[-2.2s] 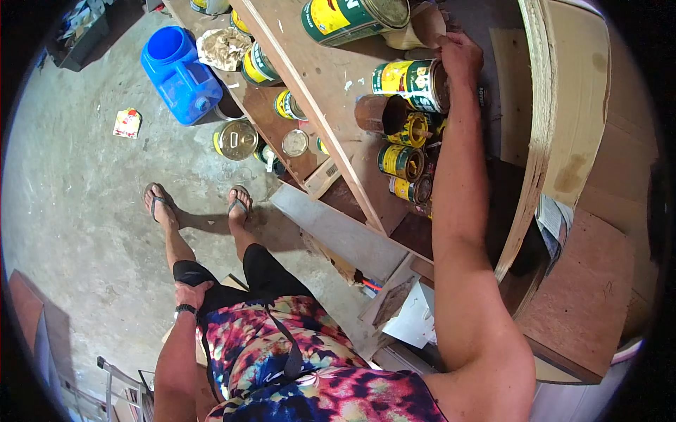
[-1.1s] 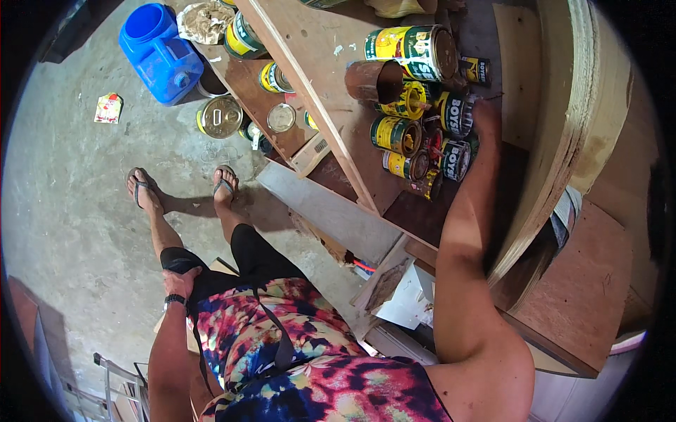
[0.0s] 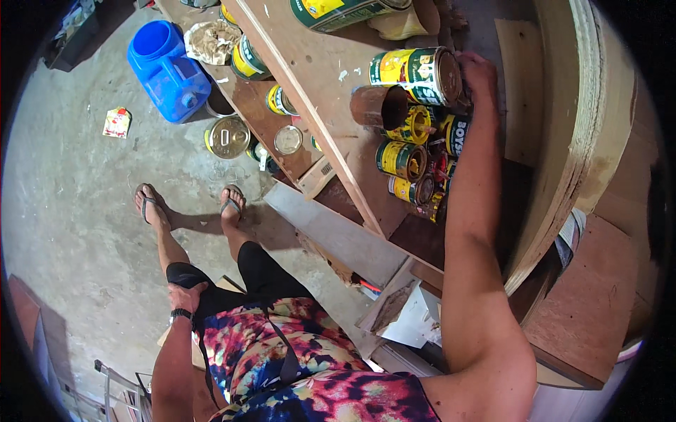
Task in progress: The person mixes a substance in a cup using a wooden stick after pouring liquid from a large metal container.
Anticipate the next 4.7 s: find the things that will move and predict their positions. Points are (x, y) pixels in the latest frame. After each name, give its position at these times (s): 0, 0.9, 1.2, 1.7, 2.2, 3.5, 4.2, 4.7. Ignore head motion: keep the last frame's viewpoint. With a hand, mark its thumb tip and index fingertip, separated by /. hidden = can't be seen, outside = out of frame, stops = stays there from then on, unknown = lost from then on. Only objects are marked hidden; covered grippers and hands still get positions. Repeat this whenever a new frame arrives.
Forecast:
white plastic cup: hidden (475, 40) (462, 54) (173, 324) hidden hidden hidden hidden
left hand: (204, 288)/(171, 287) (202, 287)/(168, 285) (201, 287)/(169, 287) (221, 344)/(130, 239) unknown
right hand: (460, 57)/(461, 55) (493, 51)/(497, 50) (488, 72)/(497, 70) (227, 290)/(213, 284) unknown

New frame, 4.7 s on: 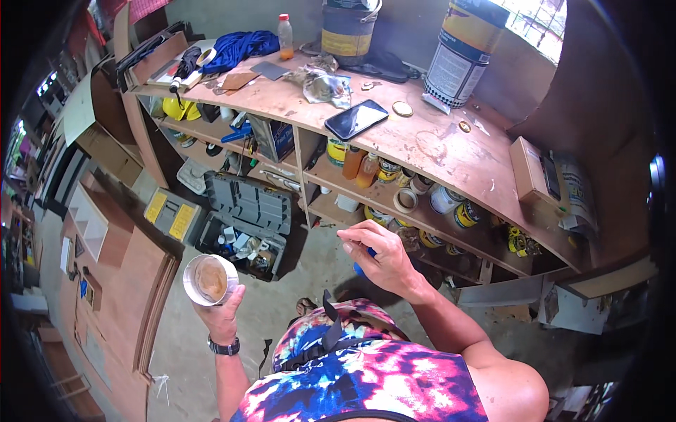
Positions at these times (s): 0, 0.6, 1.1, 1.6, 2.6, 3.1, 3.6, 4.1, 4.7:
white plastic cup: (210, 281) (206, 289) (199, 276) (211, 241) (241, 239) (233, 248) (224, 257) (236, 231) (238, 234)
left hand: (243, 291)/(206, 266) (233, 297)/(198, 274) (225, 284)/(189, 264) (239, 248)/(203, 234) (273, 238)/(230, 230) (263, 246)/(225, 240) (251, 252)/(217, 248) (266, 233)/(228, 224) (267, 235)/(225, 225)
right hand: (350, 246)/(344, 233) (321, 230)/(313, 217) (350, 170)/(343, 158) (498, 11)/(497, 6) (484, 5)/outside (486, 5)/(500, 5) (496, 5)/(504, 8) (491, 14)/(498, 10) (498, 17)/(504, 11)

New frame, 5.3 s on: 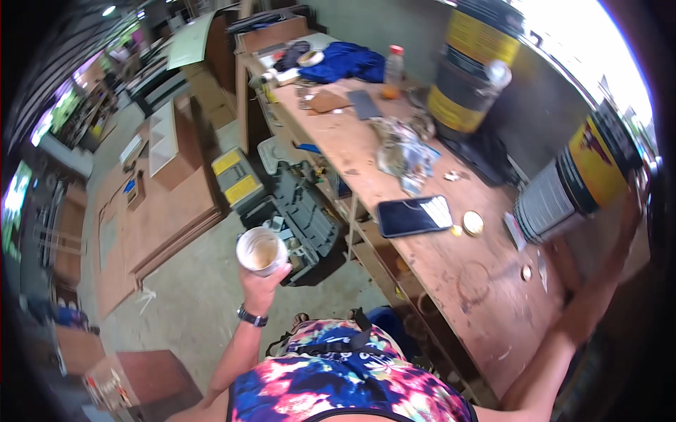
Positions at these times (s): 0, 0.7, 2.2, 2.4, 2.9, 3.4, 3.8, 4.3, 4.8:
white plastic cup: (261, 251) (238, 273) (244, 285) (262, 296) (261, 307) (230, 303) (226, 302) (220, 296) (237, 311)
left hand: (288, 268)/(263, 241) (264, 282)/(235, 261) (251, 306)/(250, 277) (265, 319)/(269, 288) (263, 331)/(268, 299) (238, 323)/(234, 293) (236, 323)/(230, 294) (231, 316)/(223, 288) (248, 330)/(241, 304)
right hand: (619, 164)/(630, 154) (606, 165)/(615, 157) (323, 402)/(329, 401) (322, 414)/(328, 413) (298, 414)/(302, 413) (329, 392)/(333, 390) (325, 389)/(330, 387) (335, 395)/(339, 394) (359, 398)/(363, 397)

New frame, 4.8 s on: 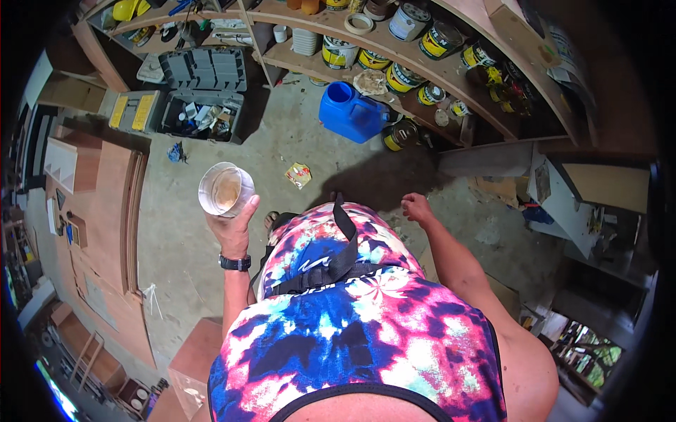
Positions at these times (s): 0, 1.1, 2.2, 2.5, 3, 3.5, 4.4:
white plastic cup: (226, 190) (213, 252) (278, 253) (276, 249) (288, 232) (326, 215) (294, 271)
green and yellow lacquer thinner can with handle: (399, 135) (399, 135) (399, 135) (399, 135) (399, 146) (405, 170) (373, 119)
left hand: (256, 199)/(224, 178) (236, 249)/(211, 245) (302, 256)/(278, 247) (294, 248)/(272, 245) (308, 231)/(284, 231) (353, 220)/(315, 209) (340, 260)/(235, 276)
right hand: (402, 202)/(402, 199) (410, 170)/(409, 166) (414, 191)/(413, 189) (399, 153)/(402, 148) (401, 147)/(406, 147) (408, 175)/(411, 171) (411, 147)/(431, 140)

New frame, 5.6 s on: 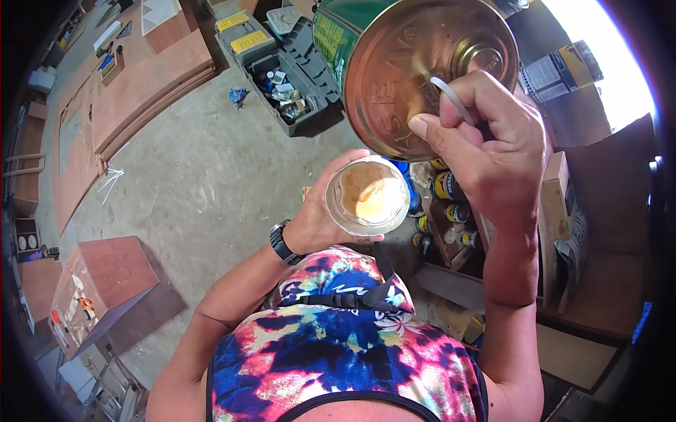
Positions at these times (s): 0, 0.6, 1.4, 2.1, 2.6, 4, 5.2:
white plastic cup: (368, 196) (371, 194) (368, 203) (371, 206) (373, 202) (265, 186) (254, 177)
green and yellow lacquer thinner can with handle: (412, 69) (404, 81) (396, 82) (417, 87) (421, 82) (448, 148) (543, 223)
left hand: (379, 246)/(363, 153) (383, 243)/(362, 153) (381, 257)/(364, 167) (383, 256)/(365, 169) (385, 252)/(370, 167) (290, 220)/(272, 176) (278, 206)/(258, 166)
right hand: (425, 118)/(456, 130) (416, 144)/(439, 152) (409, 167)/(414, 165) (416, 182)/(426, 182) (419, 177)/(429, 176) (477, 140)/(479, 150) (622, 223)/(608, 230)

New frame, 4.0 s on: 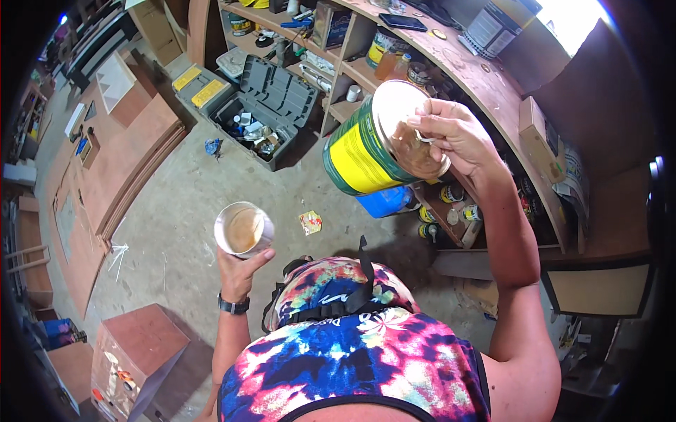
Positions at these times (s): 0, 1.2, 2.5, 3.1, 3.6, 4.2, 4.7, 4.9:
white plastic cup: (243, 229) (232, 224) (265, 202) (267, 213) (290, 245) (310, 253) (322, 234) (320, 215)
green and yellow lacquer thinner can with handle: (382, 140) (517, 174) (470, 218) (430, 271) (416, 247) (424, 224) stops
left hand: (274, 252)/(248, 218) (261, 243)/(234, 213) (289, 222)/(268, 191) (288, 234)/(270, 205) (310, 257)/(289, 241) (329, 263)/(308, 255) (341, 252)/(320, 223) (342, 243)/(320, 206)
right hand: (413, 120)/(422, 128) (598, 138)/(587, 152) (470, 223)/(473, 223) (424, 280)/(431, 280) (417, 259)/(422, 257) (421, 241)/(427, 234) (382, 302)/(386, 296) (396, 294)/(399, 287)

